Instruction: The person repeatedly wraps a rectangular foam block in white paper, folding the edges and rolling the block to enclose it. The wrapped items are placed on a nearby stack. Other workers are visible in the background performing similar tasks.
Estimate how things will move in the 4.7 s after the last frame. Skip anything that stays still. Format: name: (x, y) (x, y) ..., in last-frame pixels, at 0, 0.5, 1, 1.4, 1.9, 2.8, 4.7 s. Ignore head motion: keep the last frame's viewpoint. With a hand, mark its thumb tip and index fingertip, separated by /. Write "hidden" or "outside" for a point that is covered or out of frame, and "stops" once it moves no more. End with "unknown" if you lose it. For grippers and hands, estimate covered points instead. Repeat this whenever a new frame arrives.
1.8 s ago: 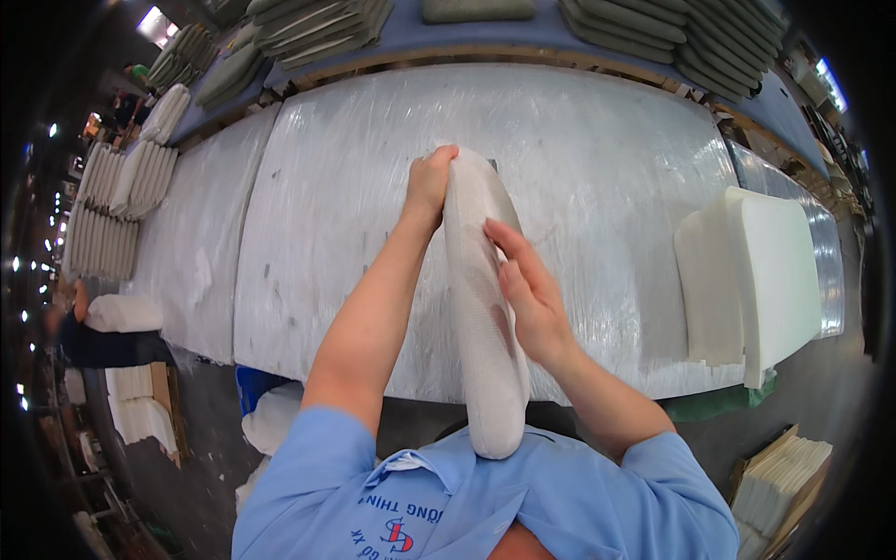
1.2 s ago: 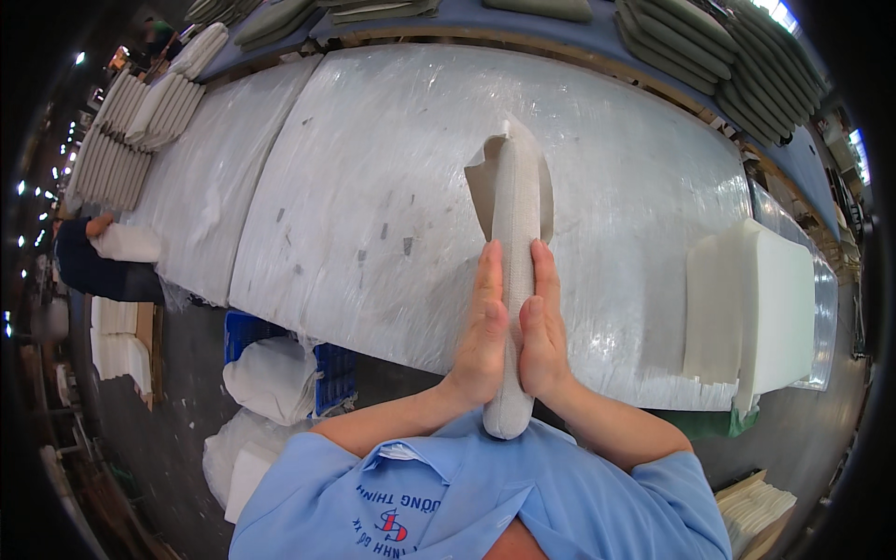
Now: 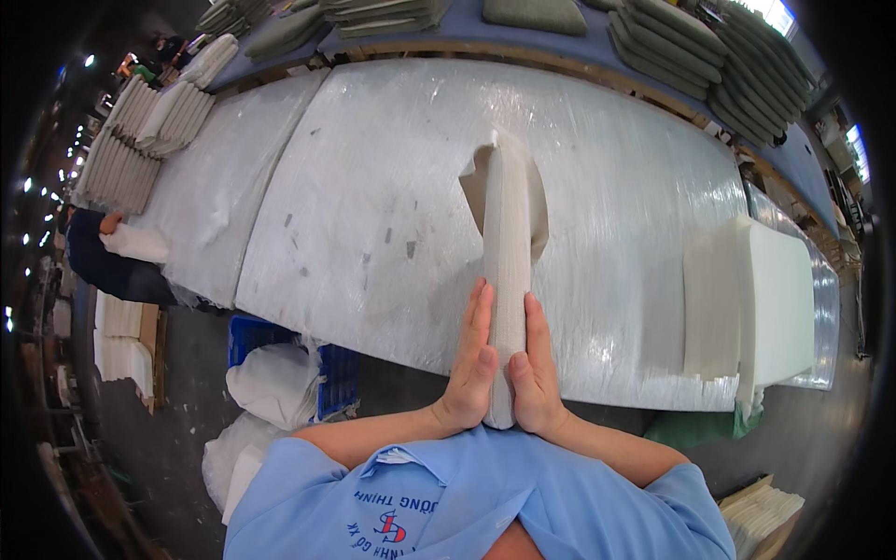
foam cushion in off-white cover: (508, 269) (509, 257) (453, 293) (474, 312) (456, 273) (451, 293) (448, 293)
left hand: (489, 349)/(480, 284) (498, 275)/(477, 229) (413, 252)/(386, 218) (400, 333)/(386, 329) (438, 272)/(452, 264) (392, 212)/(360, 182) (398, 173)/(412, 163)
right hand: (516, 352)/(531, 296) (519, 248)/(523, 214) (532, 314)/(543, 312) (565, 287)/(563, 272) (479, 375)/(517, 296) (457, 227)/(453, 186) (438, 155)/(427, 160)

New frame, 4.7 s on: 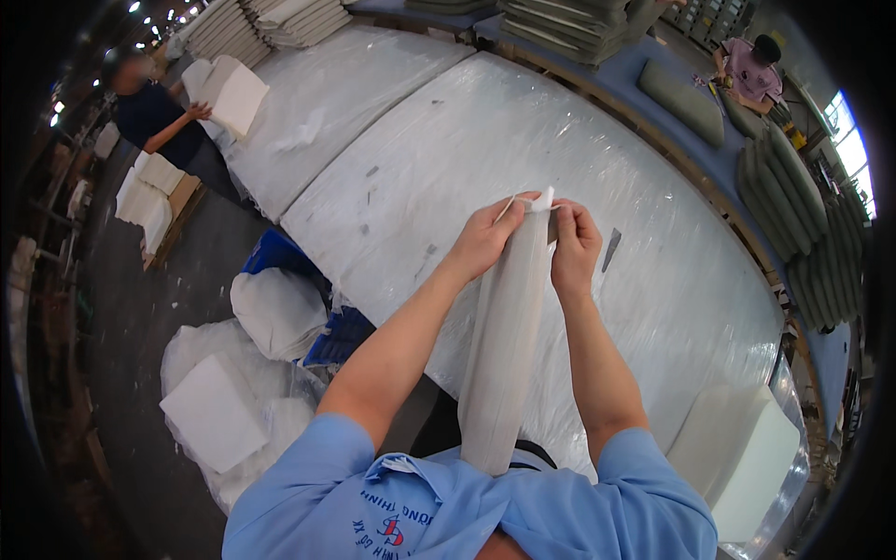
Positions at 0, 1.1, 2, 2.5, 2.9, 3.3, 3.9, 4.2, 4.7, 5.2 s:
foam cushion in off-white cover: (507, 336) (514, 326) (514, 329) (529, 331) (507, 330) (490, 341) (479, 335) (488, 330) (499, 324) (505, 319)
left hand: (525, 204)/(538, 200) (531, 199)/(538, 218) (545, 204)/(535, 199) (519, 348)/(503, 289) (512, 398)/(488, 329) (466, 432)/(463, 362) (429, 398)/(447, 339) (460, 412)/(462, 347) (489, 368)/(481, 311) (492, 395)/(487, 334)
right hand: (564, 206)/(551, 204) (562, 184)/(564, 213) (567, 217)/(567, 217) (572, 362)/(558, 315) (537, 373)/(533, 316) (514, 413)/(515, 357) (514, 393)/(511, 342) (514, 395)/(514, 341) (531, 366)/(523, 314) (530, 374)/(525, 330)

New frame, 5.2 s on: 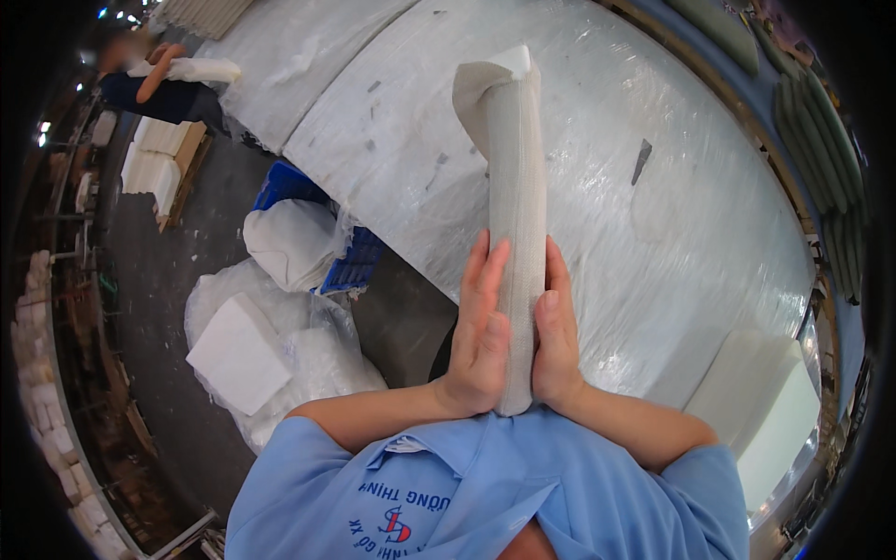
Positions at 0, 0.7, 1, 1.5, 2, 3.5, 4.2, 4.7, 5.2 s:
foam cushion in off-white cover: (518, 224) (518, 220) (507, 213) (513, 206) (522, 207) (505, 207) (495, 212) (491, 214) (475, 225)
left hand: (501, 318)/(497, 242) (484, 216)/(483, 165) (488, 219)/(479, 171) (498, 262)/(482, 186) (505, 164)/(489, 123) (488, 118)/(471, 93) (489, 228)/(465, 177) (475, 301)/(456, 237) (446, 330)/(433, 262)
right hand: (549, 293)/(545, 240) (561, 220)/(544, 182) (537, 233)/(538, 181) (547, 241)/(545, 191) (551, 184)/(544, 137) (529, 128)/(524, 101) (514, 197)/(515, 152) (507, 273)/(515, 212) (488, 309)/(498, 245)

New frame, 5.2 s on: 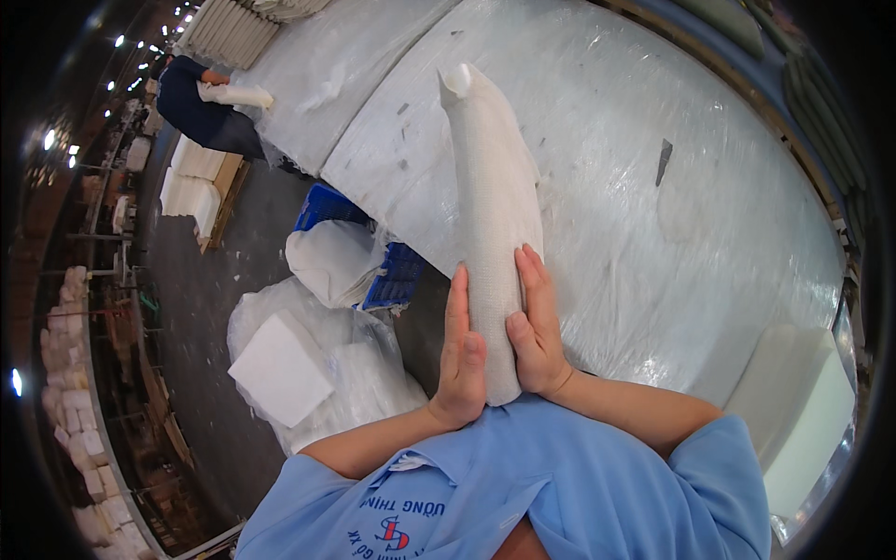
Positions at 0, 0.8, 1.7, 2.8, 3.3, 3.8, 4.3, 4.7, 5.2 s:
foam cushion in off-white cover: (497, 231) (496, 223) (513, 211) (506, 204) (515, 206) (500, 197) (498, 218) (496, 238) (511, 233)
left hand: (471, 326)/(461, 267) (467, 335)/(461, 269) (494, 235)/(489, 192) (471, 148)/(461, 123) (479, 95)/(474, 87) (506, 259)/(462, 205) (501, 281)/(437, 228) (493, 280)/(496, 224) (467, 331)/(512, 321)
right hand: (513, 310)/(521, 250) (527, 300)/(533, 246) (553, 220)/(543, 193) (527, 183)/(526, 145) (541, 131)/(532, 108) (499, 146)/(495, 128) (514, 237)/(513, 205) (519, 212)/(521, 195) (559, 345)/(551, 309)

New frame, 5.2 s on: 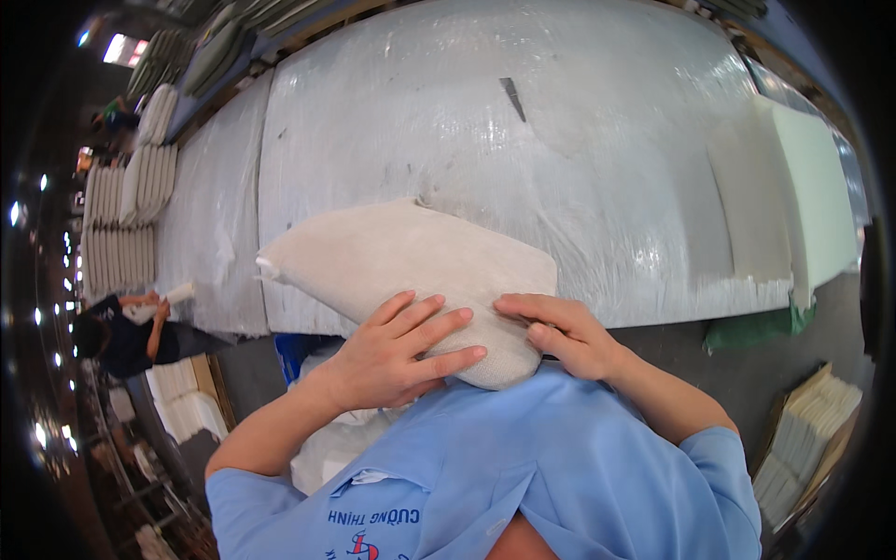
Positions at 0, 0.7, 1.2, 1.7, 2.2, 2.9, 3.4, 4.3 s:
foam cushion in off-white cover: (420, 280) (443, 239) (445, 243) (445, 273) (444, 288) (441, 304) (439, 311) (462, 283)
left hand: (451, 379)/(476, 346) (506, 295)/(527, 254) (506, 308)/(517, 280) (484, 353)/(497, 323) (485, 298)/(497, 286) (497, 258)/(505, 255) (504, 245)/(505, 248) (410, 362)/(452, 326)
right hand: (529, 331)/(503, 307) (511, 309)/(550, 265) (522, 312)/(535, 292) (506, 369)/(511, 358) (544, 335)/(525, 320) (541, 289)/(524, 279) (535, 266)/(521, 259) (523, 382)/(549, 334)

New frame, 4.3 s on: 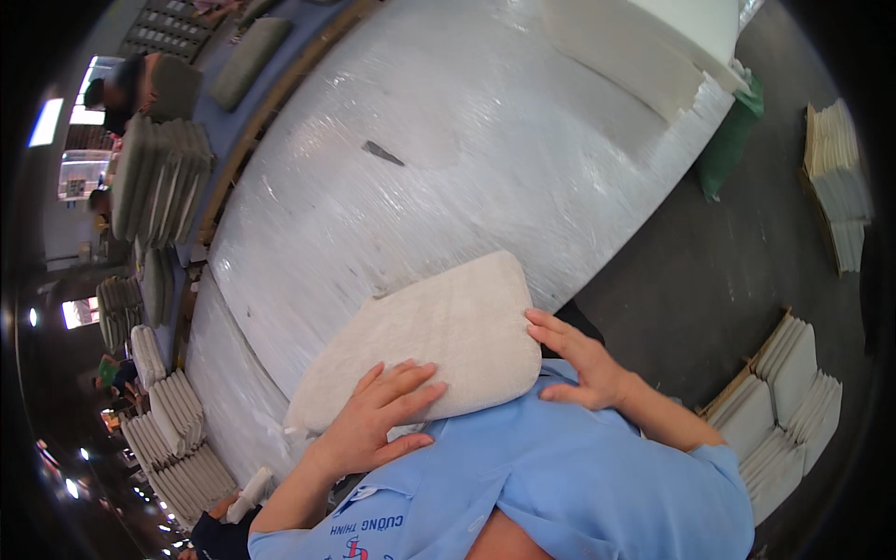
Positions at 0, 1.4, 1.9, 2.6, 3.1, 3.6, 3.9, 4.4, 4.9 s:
foam cushion in off-white cover: (424, 343) (400, 361) (449, 365) (453, 366) (408, 338) (371, 337) (357, 369) (372, 367) (402, 370)
left hand: (430, 431)/(441, 382) (448, 373)/(454, 343) (460, 309)/(455, 292) (420, 306)/(418, 301) (319, 377)/(335, 362) (259, 395)/(259, 373) (410, 349)/(353, 317) (422, 335)/(387, 332) (460, 384)/(438, 351)
right hand: (540, 381)/(530, 326) (499, 377)/(489, 360) (467, 314)/(471, 293) (463, 264)/(465, 266) (551, 220)/(497, 257) (447, 234)/(437, 204) (432, 313)/(387, 271) (430, 322)/(407, 282) (475, 374)/(463, 338)

